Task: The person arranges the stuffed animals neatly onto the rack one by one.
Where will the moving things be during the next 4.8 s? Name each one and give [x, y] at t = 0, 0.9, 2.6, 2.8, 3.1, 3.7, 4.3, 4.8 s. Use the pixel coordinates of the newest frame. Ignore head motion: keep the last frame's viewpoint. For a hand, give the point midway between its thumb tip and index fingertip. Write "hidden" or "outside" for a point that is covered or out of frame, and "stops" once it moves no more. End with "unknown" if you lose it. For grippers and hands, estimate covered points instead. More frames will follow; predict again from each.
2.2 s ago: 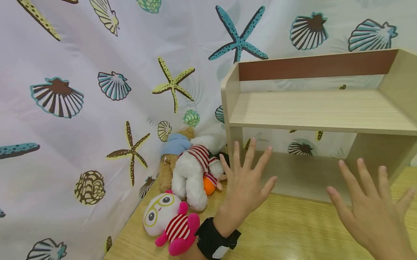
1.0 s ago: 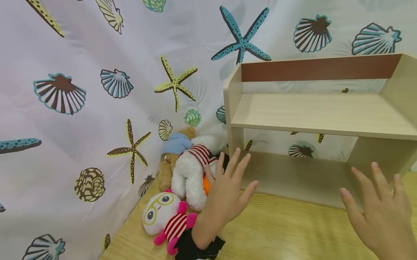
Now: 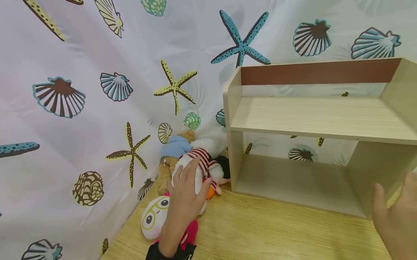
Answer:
pink and white panda plush with yellow glasses: [162, 220] [162, 220] [172, 220] [174, 220] [176, 219] [186, 210] [205, 202] [217, 196]
left hand: [207, 167] [175, 182] [161, 204] [161, 205] [164, 202] [176, 195] [194, 189] [207, 185]
right hand: [384, 174] [399, 163] unknown

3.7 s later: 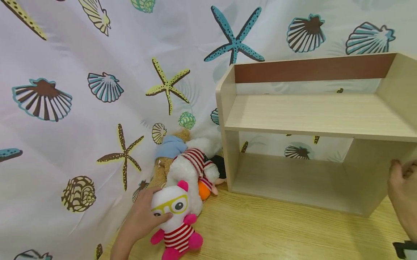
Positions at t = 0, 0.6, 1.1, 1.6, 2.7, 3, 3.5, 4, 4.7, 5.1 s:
pink and white panda plush with yellow glasses: [175, 220] [193, 211] [205, 206] [214, 203] [236, 195] [241, 193] [249, 188] [254, 183] [257, 180] [260, 180]
left hand: [171, 197] [189, 191] [202, 186] [210, 185] [229, 178] [233, 176] [241, 173] [246, 170] [247, 166] [251, 165]

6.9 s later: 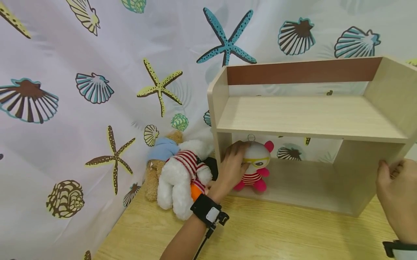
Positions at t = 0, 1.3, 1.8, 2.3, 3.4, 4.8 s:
pink and white panda plush with yellow glasses: [254, 167] [254, 162] [254, 160] [254, 158] stops
left hand: [249, 152] [249, 148] [249, 146] [249, 141] [248, 138] [246, 151]

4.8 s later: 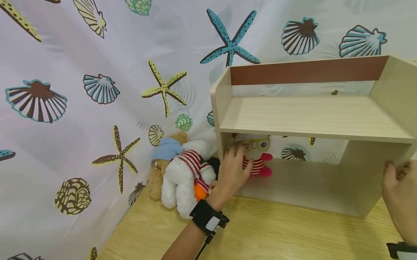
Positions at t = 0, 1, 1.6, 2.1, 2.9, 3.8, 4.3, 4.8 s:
left hand: [249, 151] [235, 150] [216, 147] [211, 146] [206, 153] [201, 149] stops

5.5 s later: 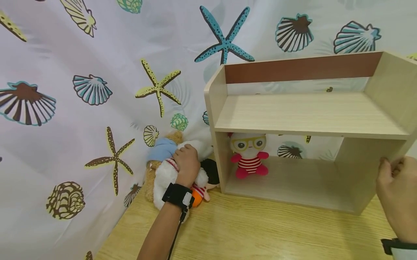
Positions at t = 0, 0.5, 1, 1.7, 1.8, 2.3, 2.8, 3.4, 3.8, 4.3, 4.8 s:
white teddy bear in red striped shirt: [178, 173] [177, 173] [179, 172] [179, 168] [181, 168] [188, 173] [195, 175] [219, 179] [233, 181] [248, 183] [263, 186]
left hand: [191, 151] [187, 152] [182, 148] [176, 145] [177, 145] [184, 148] [191, 149] [211, 151] [225, 151] [241, 152] [254, 156]

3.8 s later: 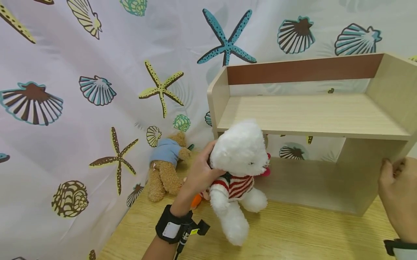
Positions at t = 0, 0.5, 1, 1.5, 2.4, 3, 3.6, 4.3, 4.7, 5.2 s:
white teddy bear in red striped shirt: [235, 181] [251, 183] [265, 185] [276, 184] [294, 181] [302, 179] [308, 177] [312, 175] [314, 174] [316, 172]
left hand: [228, 151] [243, 152] [256, 156] [266, 156] [284, 156] [292, 152] [299, 148] [301, 145] [304, 144] [307, 143]

